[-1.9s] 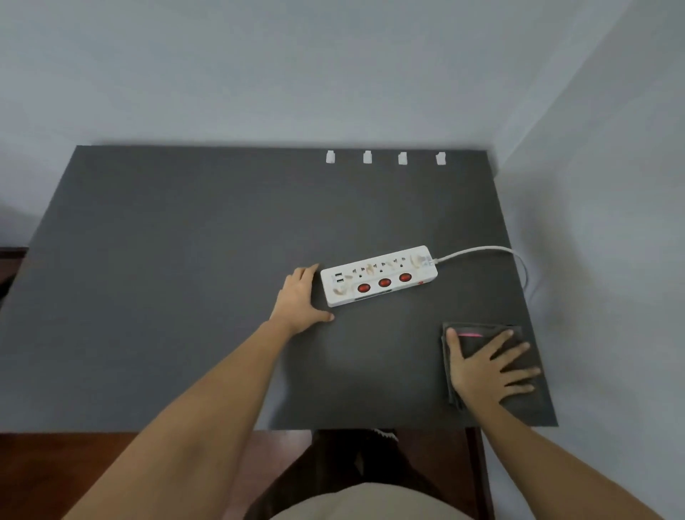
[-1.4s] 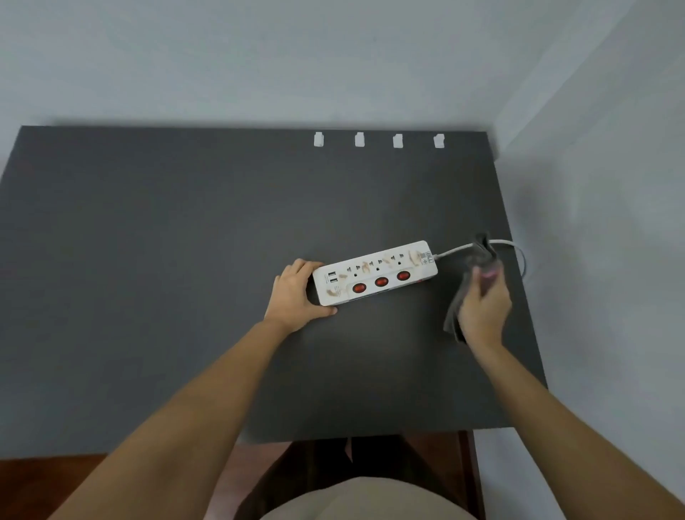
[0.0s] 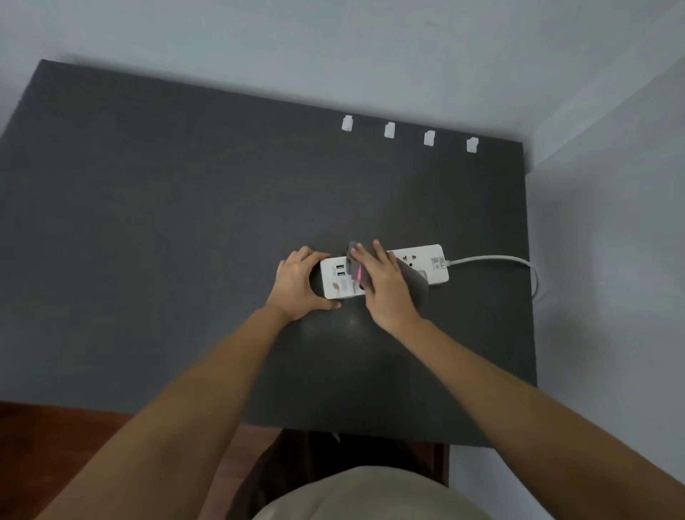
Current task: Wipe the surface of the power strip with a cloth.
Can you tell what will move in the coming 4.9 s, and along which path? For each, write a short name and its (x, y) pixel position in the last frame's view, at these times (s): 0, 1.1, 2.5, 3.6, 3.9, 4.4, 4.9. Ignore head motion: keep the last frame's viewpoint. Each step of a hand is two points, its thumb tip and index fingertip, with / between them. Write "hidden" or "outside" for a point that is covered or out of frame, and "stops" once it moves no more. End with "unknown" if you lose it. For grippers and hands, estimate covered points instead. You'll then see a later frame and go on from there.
gray cloth with pink tag: (390, 279) (378, 298) (395, 289) (451, 296) (447, 296) (375, 277) (385, 281)
right hand: (366, 277)/(353, 249) (373, 319)/(351, 292) (382, 308)/(378, 257) (459, 309)/(439, 272) (446, 312)/(430, 276) (357, 299)/(341, 262) (382, 305)/(354, 279)

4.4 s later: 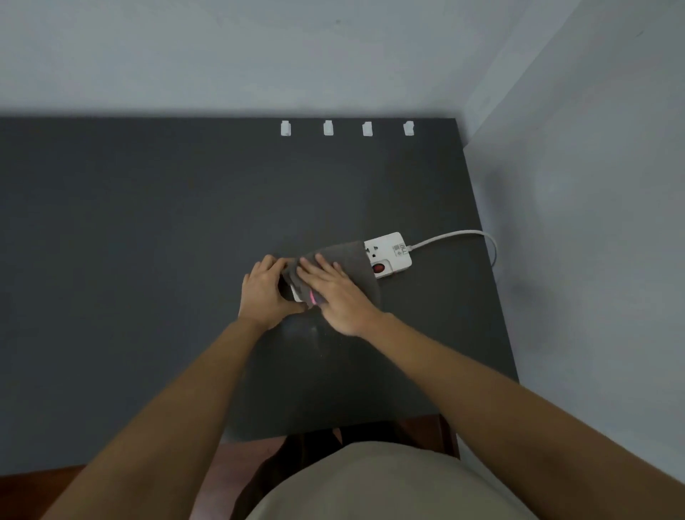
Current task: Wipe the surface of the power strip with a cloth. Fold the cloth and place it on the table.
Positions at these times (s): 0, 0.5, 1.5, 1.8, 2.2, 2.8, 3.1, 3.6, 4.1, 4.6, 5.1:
white power strip with cable: (353, 264) (349, 258) (370, 232) (358, 216) (365, 222) (347, 216) (361, 217) (305, 187) (281, 171) (276, 169) (276, 168)
gray cloth with pink tag: (337, 272) (350, 275) (414, 236) (418, 198) (431, 190) (493, 215) (452, 232) (507, 184) (458, 177) (457, 156) (402, 206)
left hand: (313, 307)/(295, 267) (314, 303)/(297, 262) (345, 217)/(339, 211) (313, 201)/(317, 218) (318, 223)/(323, 217) (260, 203)/(271, 192) (295, 195)/(306, 189) (285, 208)/(251, 169) (257, 190)/(233, 153) (259, 179)/(227, 136) (395, 177)/(390, 174)
right hand: (325, 297)/(303, 266) (351, 298)/(319, 279) (439, 204)/(423, 231) (420, 202)/(435, 167) (430, 207)/(447, 173) (510, 174)/(511, 216) (459, 185)/(469, 232) (513, 142)/(519, 181) (445, 142)/(450, 154) (454, 118)/(455, 121) (429, 152)/(414, 166)

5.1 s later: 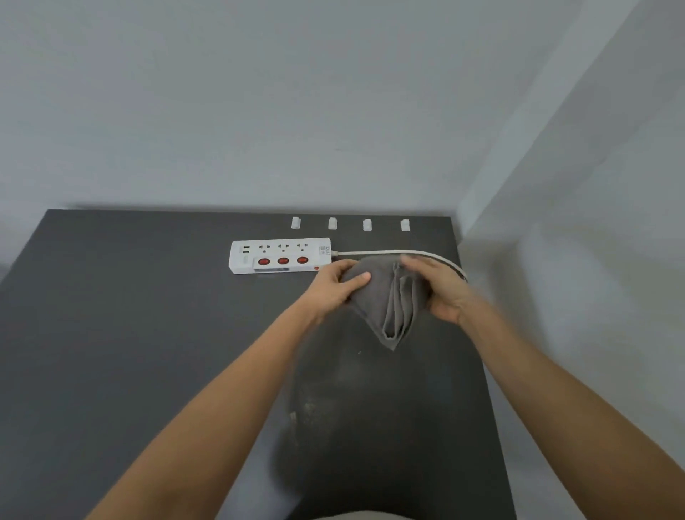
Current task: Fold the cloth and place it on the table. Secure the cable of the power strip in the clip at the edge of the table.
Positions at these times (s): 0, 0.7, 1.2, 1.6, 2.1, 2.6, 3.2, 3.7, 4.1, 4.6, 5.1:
white power strip with cable: (280, 255) (280, 255) (280, 255) (280, 255) (280, 255) (280, 255) (267, 253) (178, 239) (179, 236) stops
gray cloth with pink tag: (389, 297) (336, 359) (306, 424) (345, 455) (426, 448) (453, 444) stops
left hand: (371, 277)/(369, 272) (308, 372)/(330, 362) (273, 459)/(287, 416) (309, 504)/(327, 454) (400, 487)/(417, 445) (336, 313)/(334, 322) (344, 264)/(351, 248) (279, 234)/(266, 239) (278, 227)/(264, 231) stops
right hand: (397, 259)/(393, 265) (354, 343)/(370, 350) (328, 439)/(315, 401) (365, 495)/(361, 446) (453, 488)/(449, 441) (453, 330)/(461, 354) (414, 263)/(415, 270) (319, 237)/(318, 233) (296, 221)/(301, 222) (296, 225)/(303, 222) (294, 216)/(302, 223)

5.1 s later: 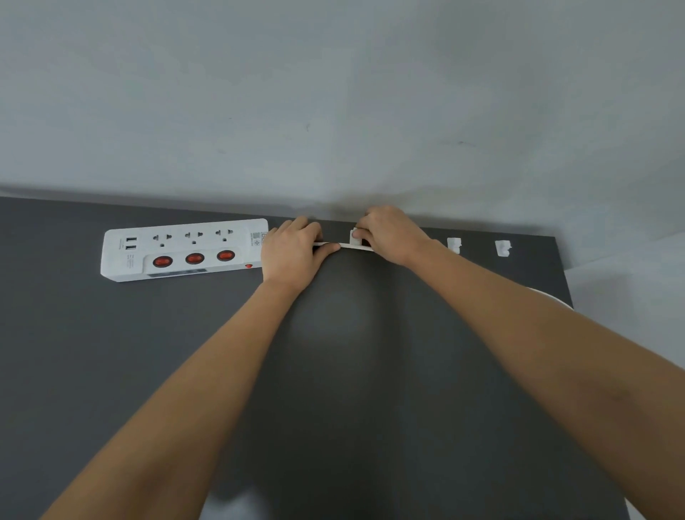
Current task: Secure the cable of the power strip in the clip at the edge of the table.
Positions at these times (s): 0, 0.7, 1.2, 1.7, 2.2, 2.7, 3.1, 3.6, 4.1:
white power strip with cable: (184, 250) (193, 246) (202, 243) (210, 243) (230, 242) (277, 241) (287, 242) (256, 243) (230, 244)
left hand: (337, 244)/(314, 247) (341, 234)/(335, 215) (400, 241)/(392, 242) (404, 232)/(408, 220) (448, 244)/(440, 244) (499, 250)/(489, 247) (501, 242)/(489, 243) (446, 243)/(448, 234) (395, 227)/(387, 200)
right hand: (357, 229)/(363, 237) (392, 224)/(394, 225) (411, 231)/(411, 239) (449, 225)/(443, 219) (457, 236)/(455, 239) (512, 247)/(508, 242) (511, 239)/(506, 240) (496, 250)/(490, 237) (490, 247)/(484, 234)

